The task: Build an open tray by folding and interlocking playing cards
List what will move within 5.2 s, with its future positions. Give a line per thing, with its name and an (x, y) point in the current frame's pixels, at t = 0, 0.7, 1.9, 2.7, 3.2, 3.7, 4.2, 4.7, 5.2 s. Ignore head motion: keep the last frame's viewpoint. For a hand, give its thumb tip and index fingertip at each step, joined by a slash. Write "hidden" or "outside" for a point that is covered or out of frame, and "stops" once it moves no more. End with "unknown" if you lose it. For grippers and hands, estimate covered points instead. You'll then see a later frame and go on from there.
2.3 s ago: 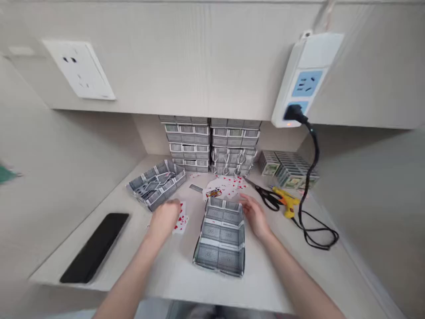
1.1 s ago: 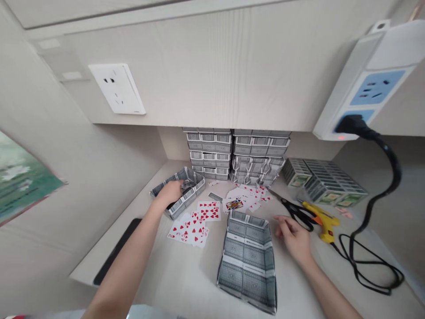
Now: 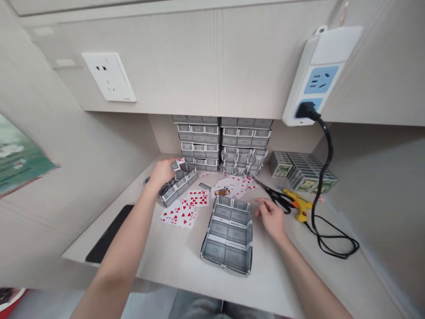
open tray of interlocked playing cards: (228, 234) (228, 234) (229, 235) (231, 238) (231, 240) (231, 242) stops
folded grey-backed playing card: (178, 164) (233, 177) (243, 184) (228, 191) (225, 192) (221, 195) stops
folded grey-backed playing card: hidden (230, 179) hidden (205, 200) stops
left hand: (177, 171)/(181, 161) (224, 186)/(228, 173) (223, 201)/(227, 196) (222, 195)/(218, 196) (219, 190)/(219, 195) (217, 192)/(217, 196) (216, 190)/(217, 195) (217, 193)/(216, 198) (217, 196)/(214, 201)
right hand: (260, 202)/(255, 201) (233, 180)/(236, 178) (247, 185)/(243, 183) (232, 194)/(227, 192) (229, 195)/(226, 193) (225, 198)/(223, 197) stops

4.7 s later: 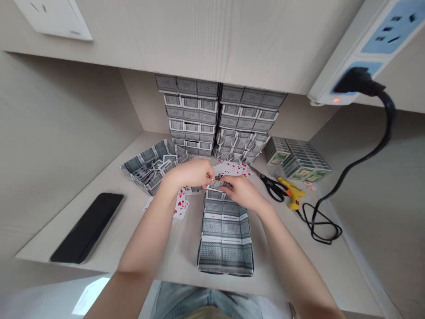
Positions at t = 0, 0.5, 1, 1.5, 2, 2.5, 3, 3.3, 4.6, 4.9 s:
left hand: (213, 184)/(211, 188) (212, 187)/(208, 192) (217, 196)/(223, 183) (214, 198)/(222, 188) (211, 194)/(216, 188) stops
right hand: (222, 189)/(218, 187) (221, 189)/(217, 188) (228, 189)/(223, 190) (232, 184)/(229, 181) (226, 184)/(223, 182) (231, 188)/(229, 190) (227, 188)/(221, 185) (227, 188)/(220, 188) (224, 181)/(221, 181) (223, 182)/(220, 182)

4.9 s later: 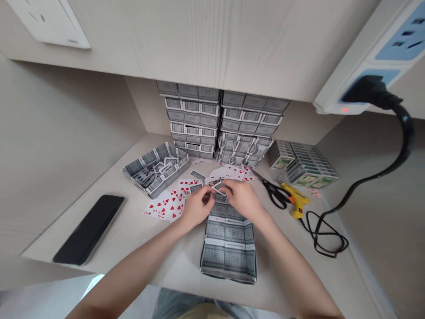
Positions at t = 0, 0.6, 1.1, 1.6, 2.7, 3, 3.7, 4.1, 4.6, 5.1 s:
left hand: (212, 198)/(216, 195) (212, 198)/(215, 195) (210, 199)/(214, 193) (211, 200)/(214, 190) (214, 200)/(218, 197) (215, 196)/(215, 197) (209, 194)/(207, 197) (209, 193)/(213, 190) stops
right hand: (223, 188)/(220, 188) (221, 189)/(218, 187) (227, 196)/(221, 195) (227, 196)/(221, 194) (226, 197)/(223, 197) (224, 197)/(221, 193) (217, 194)/(217, 194) (218, 194)/(219, 194) (230, 200)/(224, 196) (231, 200)/(224, 193)

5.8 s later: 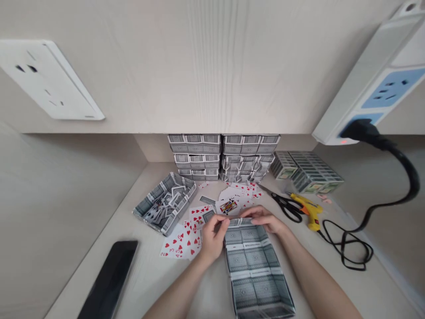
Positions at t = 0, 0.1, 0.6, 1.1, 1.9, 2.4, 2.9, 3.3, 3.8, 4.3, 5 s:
left hand: (228, 223)/(228, 224) (227, 223)/(230, 223) (228, 216)/(232, 215) (227, 215)/(235, 214) (231, 216)/(237, 214) (233, 217)/(237, 214) (238, 221)/(241, 219) (239, 221)/(239, 215) (235, 226)/(233, 223) (209, 231)/(202, 213) (218, 228)/(212, 211)
right hand: (255, 224)/(243, 220) (254, 224)/(242, 219) (249, 224)/(244, 218) (251, 222)/(245, 217) (247, 222)/(243, 218) (247, 224)/(244, 220) (247, 223)/(243, 218) (248, 224)/(244, 218) (245, 226)/(245, 223) (257, 209)/(248, 218) (257, 204)/(248, 212)

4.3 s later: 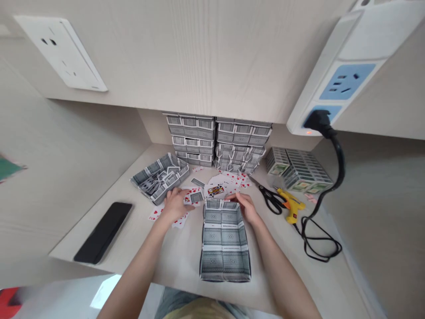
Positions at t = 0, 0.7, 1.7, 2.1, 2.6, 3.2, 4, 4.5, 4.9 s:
folded grey-backed playing card: (196, 198) (196, 198) (200, 196) (199, 182) (240, 189) (245, 193) (240, 198) (233, 202) (233, 202)
left hand: (192, 207)/(189, 192) (200, 206)/(198, 191) (200, 197)/(201, 195) (199, 184)/(194, 172) (238, 194)/(237, 192) (223, 198)/(225, 195) (223, 202)/(226, 202) stops
right hand: (236, 194)/(227, 201) (238, 190)/(229, 196) (239, 191)/(232, 196) (244, 193)/(250, 182) (242, 198)/(240, 192) (244, 196)/(241, 195) (246, 200)/(243, 198) (241, 202)/(235, 201) (243, 201)/(238, 201)

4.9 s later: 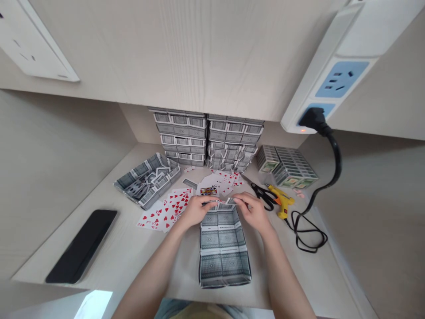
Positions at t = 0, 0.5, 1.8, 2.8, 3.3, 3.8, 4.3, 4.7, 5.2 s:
right hand: (237, 201)/(232, 201) (237, 201)/(232, 198) (237, 203)/(232, 201) (231, 203)/(225, 199) (230, 204)/(226, 202) (231, 204)/(224, 203) (228, 202)/(222, 202) (237, 200)/(233, 199) (236, 199)/(233, 200)

